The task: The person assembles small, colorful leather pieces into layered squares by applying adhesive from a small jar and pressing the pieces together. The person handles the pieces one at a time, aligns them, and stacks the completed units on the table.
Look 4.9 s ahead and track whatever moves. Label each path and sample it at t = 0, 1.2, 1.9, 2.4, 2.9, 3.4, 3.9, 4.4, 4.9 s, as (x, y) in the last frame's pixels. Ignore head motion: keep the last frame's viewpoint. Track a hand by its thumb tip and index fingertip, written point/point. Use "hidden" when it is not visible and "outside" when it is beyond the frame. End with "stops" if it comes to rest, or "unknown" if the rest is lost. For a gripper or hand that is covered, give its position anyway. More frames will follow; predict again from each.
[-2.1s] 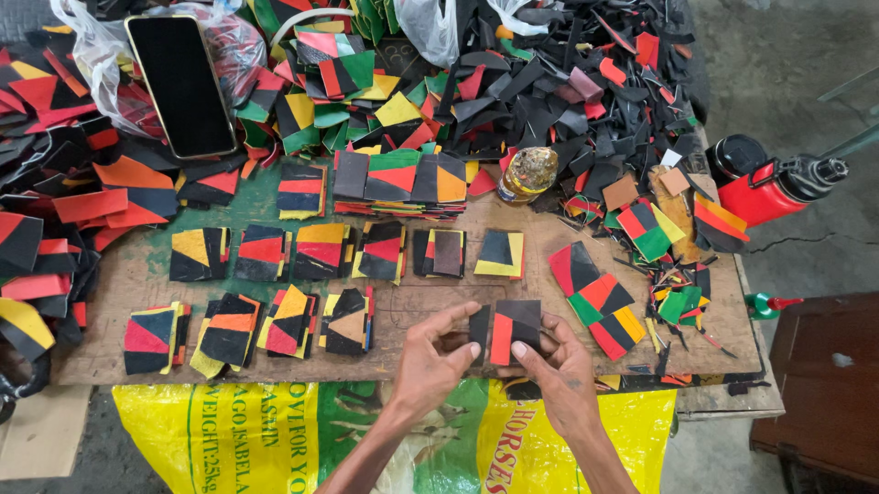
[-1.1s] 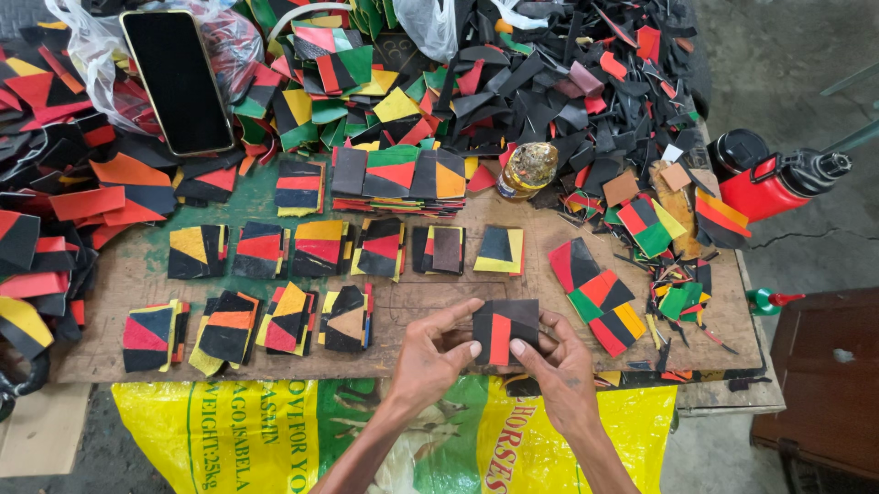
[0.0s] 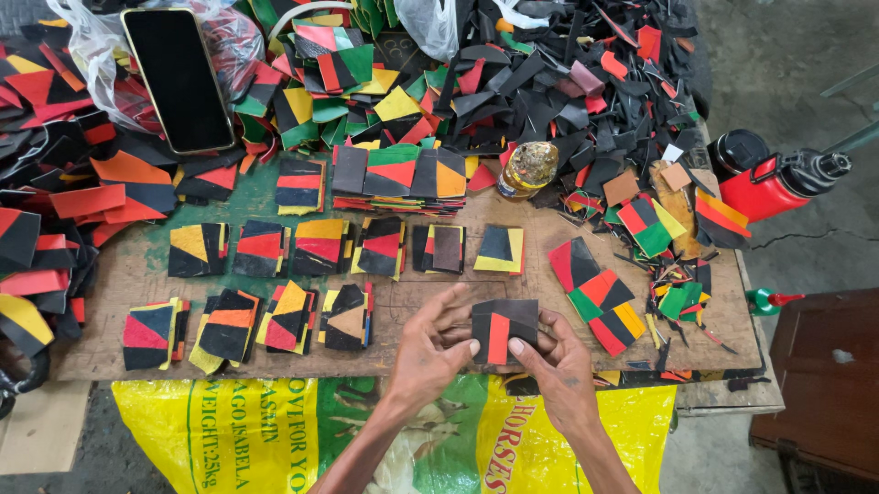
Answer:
left hand: (475, 347)/(463, 284) (476, 346)/(480, 300) (476, 347)/(478, 302) (476, 349)/(479, 301) (475, 348)/(481, 305) (474, 349)/(479, 301) (477, 350)/(473, 316) (478, 343)/(481, 308) (476, 346)/(483, 314)
right hand: (514, 341)/(522, 311) (502, 351)/(508, 320) (501, 353)/(507, 320) (497, 357)/(506, 321) (499, 353)/(504, 319) (496, 357)/(513, 310) (500, 356)/(526, 313) (501, 349)/(509, 317) (500, 352)/(508, 321)

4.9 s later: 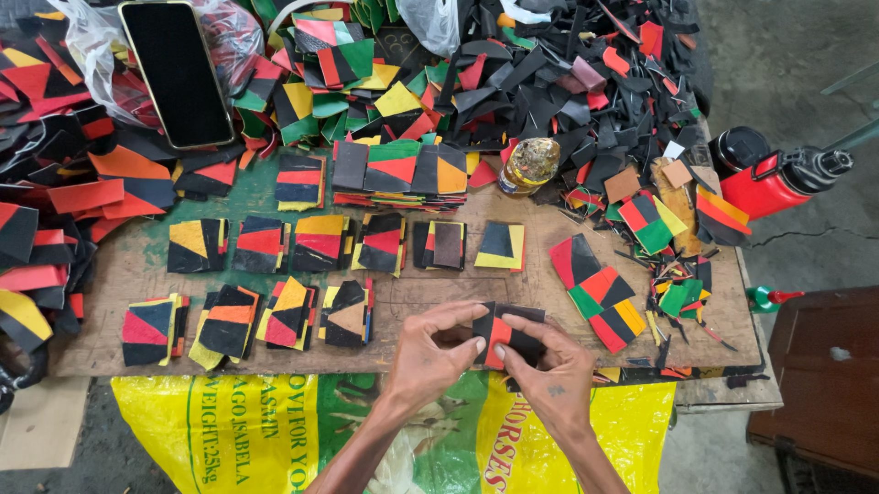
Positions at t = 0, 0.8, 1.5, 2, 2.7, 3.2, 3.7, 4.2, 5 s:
black and brown leather patch with red stripe: (507, 335) (504, 338) (499, 340) (504, 340) (505, 342) (506, 333) (507, 329) (578, 318) (559, 269)
black, yellow and green leather patch: (500, 246) (500, 246) (500, 246) (500, 246) (500, 246) (500, 246) (500, 246) (518, 250) (501, 284)
left hand: (477, 343)/(484, 310) (485, 335)/(482, 312) (481, 320)/(465, 306) (481, 320)/(465, 299) (479, 321)/(471, 299) (486, 319)/(474, 294) (492, 314)/(473, 305) (498, 258)/(515, 214) (487, 288)/(499, 253)
right hand: (501, 349)/(509, 318) (497, 346)/(504, 321) (494, 347)/(502, 317) (503, 330)/(519, 306) (496, 326)/(526, 294) (501, 335)/(525, 299) (489, 347)/(512, 316) (556, 332)/(579, 311) (537, 282)/(558, 259)

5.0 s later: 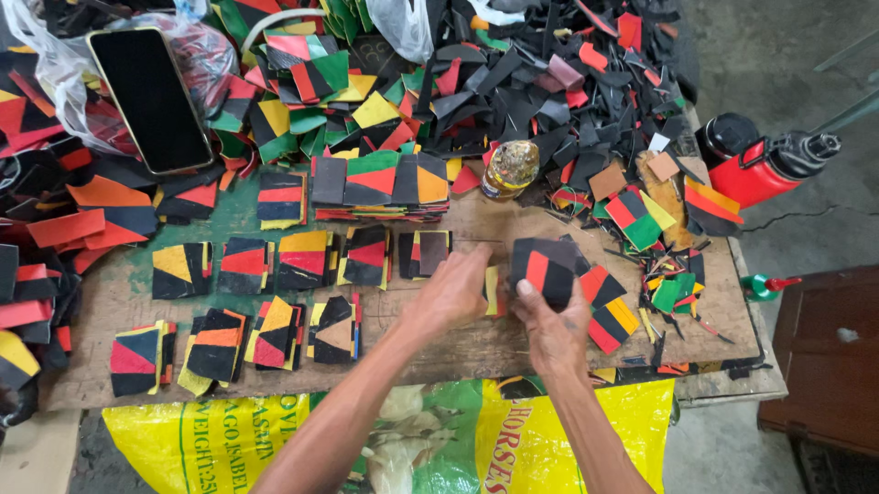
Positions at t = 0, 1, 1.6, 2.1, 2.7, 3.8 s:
black and brown leather patch with red stripe: (544, 272) (519, 307) (511, 313) stops
black, yellow and green leather patch: (488, 290) (444, 312) stops
left hand: (474, 294)/(485, 258) (450, 329)/(449, 299) (450, 333)/(453, 301) (450, 333)/(453, 301) (458, 339)/(452, 299) (458, 338)/(454, 299)
right hand: (522, 286)/(543, 261) (500, 330)/(510, 303) (494, 331)/(504, 308) (493, 332)/(502, 308) (490, 335)/(505, 305) (488, 337)/(503, 307)

